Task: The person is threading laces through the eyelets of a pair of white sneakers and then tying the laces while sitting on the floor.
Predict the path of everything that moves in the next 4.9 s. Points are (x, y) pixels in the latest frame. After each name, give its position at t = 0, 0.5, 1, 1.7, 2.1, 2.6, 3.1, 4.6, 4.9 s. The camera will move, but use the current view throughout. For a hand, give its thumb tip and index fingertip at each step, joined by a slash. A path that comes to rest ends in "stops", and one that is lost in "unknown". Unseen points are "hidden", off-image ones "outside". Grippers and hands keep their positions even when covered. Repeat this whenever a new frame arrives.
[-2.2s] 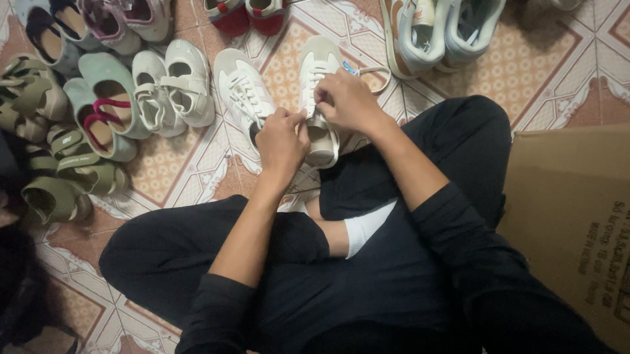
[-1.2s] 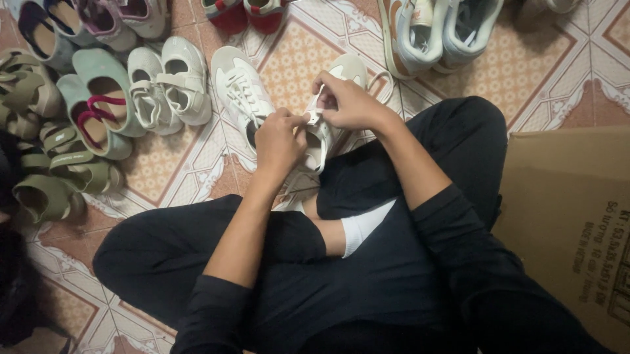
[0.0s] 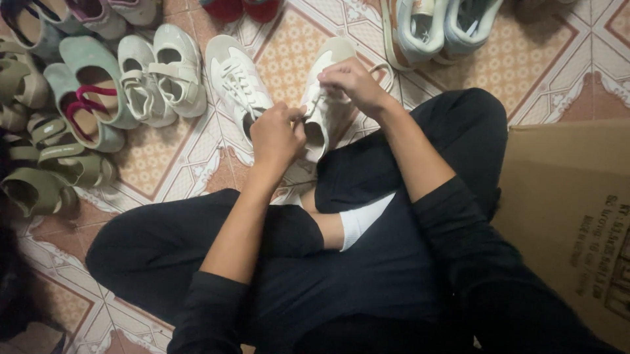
white sneaker with blue tag: (325, 100) (326, 107) (325, 103) (327, 100) (325, 99) (328, 92) (326, 102) (338, 99) (339, 99)
white shoelace: (322, 95) (324, 98) (323, 99) (336, 79) (334, 95) (330, 87) (298, 103) (339, 93) (338, 91)
left hand: (300, 122)/(302, 118) (297, 124)/(301, 115) (296, 123)/(300, 116) (298, 124)/(302, 117) (310, 119)/(312, 107) (322, 128)/(305, 103) (260, 77)/(261, 78) (334, 135)/(332, 105) (327, 129)/(336, 101)
right hand: (321, 79)/(335, 96) (323, 88)/(324, 92) (323, 102)/(335, 110) (374, 41)/(369, 52) (346, 63)/(350, 92) (315, 110)/(316, 130) (315, 137)/(321, 110) (346, 121)/(355, 107) (346, 124)/(356, 122)

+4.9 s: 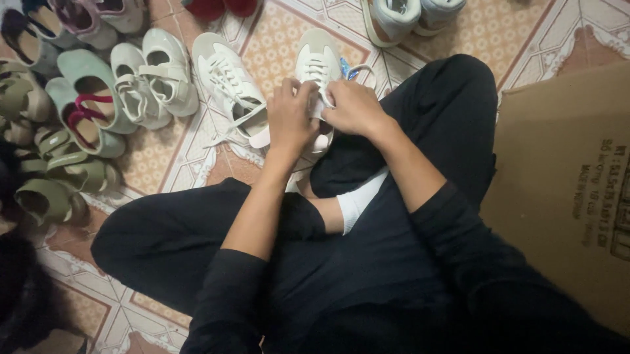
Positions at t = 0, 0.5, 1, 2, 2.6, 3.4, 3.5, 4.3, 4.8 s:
white sneaker with blue tag: (318, 87) (314, 85) (315, 87) (314, 89) (299, 89) (302, 93) (305, 94) (303, 100) (298, 97)
white shoelace: (317, 79) (320, 92) (323, 96) (323, 96) (306, 102) (305, 101) (307, 105) (303, 89) (305, 90)
left hand: (310, 118)/(315, 89) (307, 114)/(313, 85) (308, 118)/(317, 100) (318, 108)/(317, 104) (303, 123)/(308, 113) (298, 121)/(306, 119) (303, 127)/(306, 115) (276, 115)/(280, 103) (273, 107)/(275, 106)
right hand: (328, 111)/(338, 108) (333, 114)/(329, 106) (333, 117)/(329, 96) (337, 118)/(327, 87) (329, 123)/(309, 104) (315, 123)/(316, 120) (317, 118)/(314, 116) (308, 104)/(315, 110) (312, 101)/(317, 108)

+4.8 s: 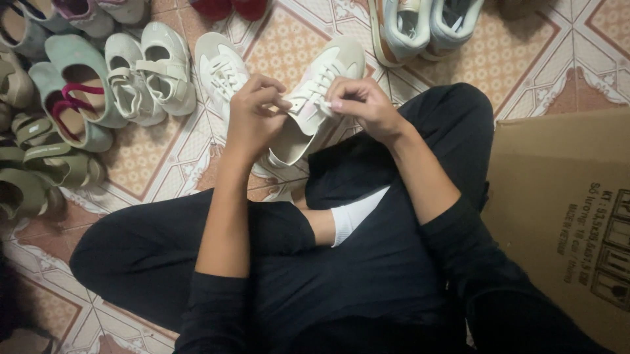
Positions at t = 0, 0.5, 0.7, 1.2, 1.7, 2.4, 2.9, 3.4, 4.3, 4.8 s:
white sneaker with blue tag: (313, 100) (311, 100) (311, 99) (314, 96) (314, 97) (305, 87) (311, 97) (317, 100) (330, 106) (333, 104)
white shoelace: (321, 94) (321, 96) (322, 97) (325, 92) (331, 100) (338, 86) (346, 94) (333, 106) (332, 116) (333, 114)
left hand: (285, 107)/(288, 107) (290, 108)/(290, 108) (283, 101)/(282, 101) (285, 105)/(287, 99) (285, 99)/(287, 98) (273, 92)/(273, 89) (281, 102)/(283, 92) (296, 108)/(305, 79) (312, 111)/(315, 93) (316, 111)/(321, 100)
right hand: (327, 106)/(331, 113) (325, 108)/(325, 116) (328, 111)/(332, 118) (334, 100)/(329, 113) (350, 92)/(354, 114) (379, 78)/(386, 106) (397, 88)/(401, 110) (359, 133)/(376, 145) (341, 135)/(352, 150) (338, 136)/(351, 150)

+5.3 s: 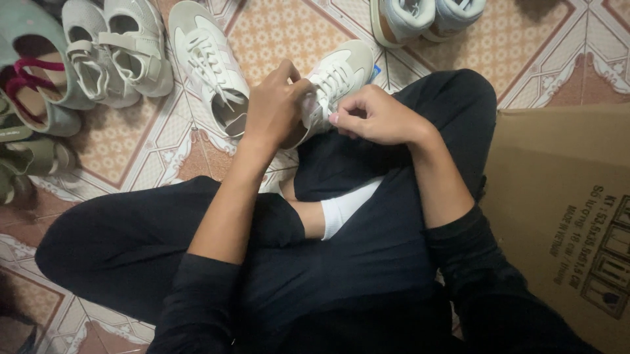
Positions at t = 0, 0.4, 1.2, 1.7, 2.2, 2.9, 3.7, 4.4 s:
white sneaker with blue tag: (327, 90) (327, 90) (321, 94) (318, 93) (315, 93) (310, 95) (309, 98) (308, 101)
white shoelace: (327, 100) (332, 100) (319, 94) (315, 95) (317, 85) (313, 84) (314, 89) (317, 99)
left hand: (308, 94)/(311, 90) (309, 94)/(308, 91) (293, 88)/(300, 76) (291, 91)/(299, 79) (289, 96)/(298, 84) (303, 112)/(306, 103) (290, 125)/(288, 121) (286, 116)/(287, 113)
right hand: (332, 119)/(348, 137) (345, 104)/(356, 125) (331, 90)/(330, 87) (314, 105)/(320, 89) (317, 100)/(319, 93) (313, 106)/(315, 100) (323, 103)/(327, 99) (325, 109)/(327, 108)

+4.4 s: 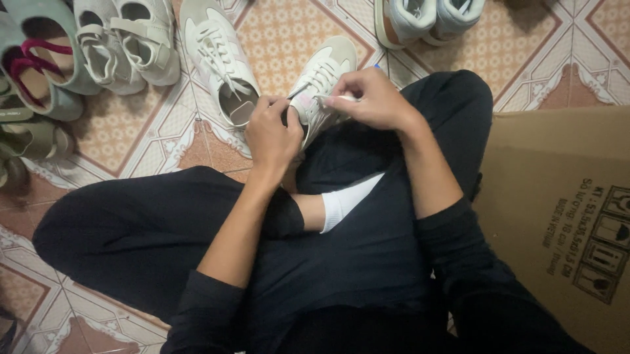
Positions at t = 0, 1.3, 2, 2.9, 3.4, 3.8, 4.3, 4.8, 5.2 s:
white sneaker with blue tag: (315, 96) (310, 95) (307, 92) (302, 98) (303, 98) (305, 102) stops
white shoelace: (325, 94) (317, 82) (314, 80) (308, 85) (303, 98) (303, 94) stops
left hand: (292, 111)/(292, 108) (295, 121)/(295, 116) (292, 117)/(293, 115) (292, 130)/(287, 125) (297, 115)/(294, 111) (291, 115)/(299, 95) (295, 108)/(297, 100) stops
right hand: (332, 104)/(334, 103) (315, 102)/(316, 93) (306, 103)/(301, 92) (311, 115)/(298, 105) (309, 116)/(303, 108) (308, 116)/(306, 109) (303, 97)/(312, 99) (304, 108)/(311, 103) (300, 107)/(309, 103)

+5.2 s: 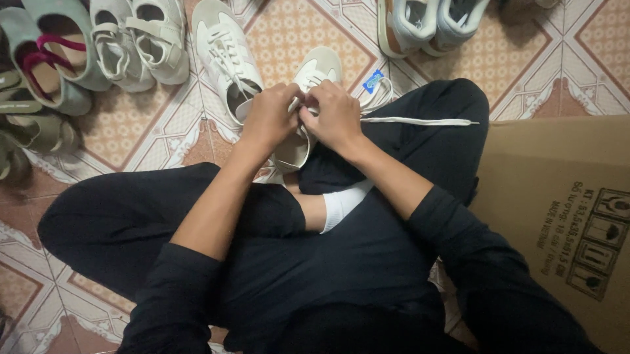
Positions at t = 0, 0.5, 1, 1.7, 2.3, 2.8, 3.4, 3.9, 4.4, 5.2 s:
white sneaker with blue tag: (305, 106) (307, 105) (305, 104) (315, 101) (330, 93) (337, 83) (332, 50) (326, 64) (325, 67) (318, 60)
white shoelace: (305, 96) (305, 97) (305, 93) (312, 91) (332, 77) (340, 62) (347, 56) (337, 73) (338, 74) (329, 66)
left hand: (295, 112)/(300, 102) (294, 110)/(297, 101) (292, 104)/(295, 99) (304, 101)/(303, 94) (319, 85)/(320, 85) (330, 71)/(320, 74) (341, 34)/(343, 38) (336, 73)/(339, 63) (335, 76)/(334, 75) (330, 62)/(331, 47)
right hand: (304, 110)/(312, 106) (307, 105)/(311, 101) (310, 94)/(308, 91) (320, 100)/(316, 82) (339, 84)/(342, 69) (346, 69)/(357, 61) (353, 65)/(369, 67) (337, 68)/(352, 58) (336, 72)/(346, 67) (325, 79)/(328, 76)

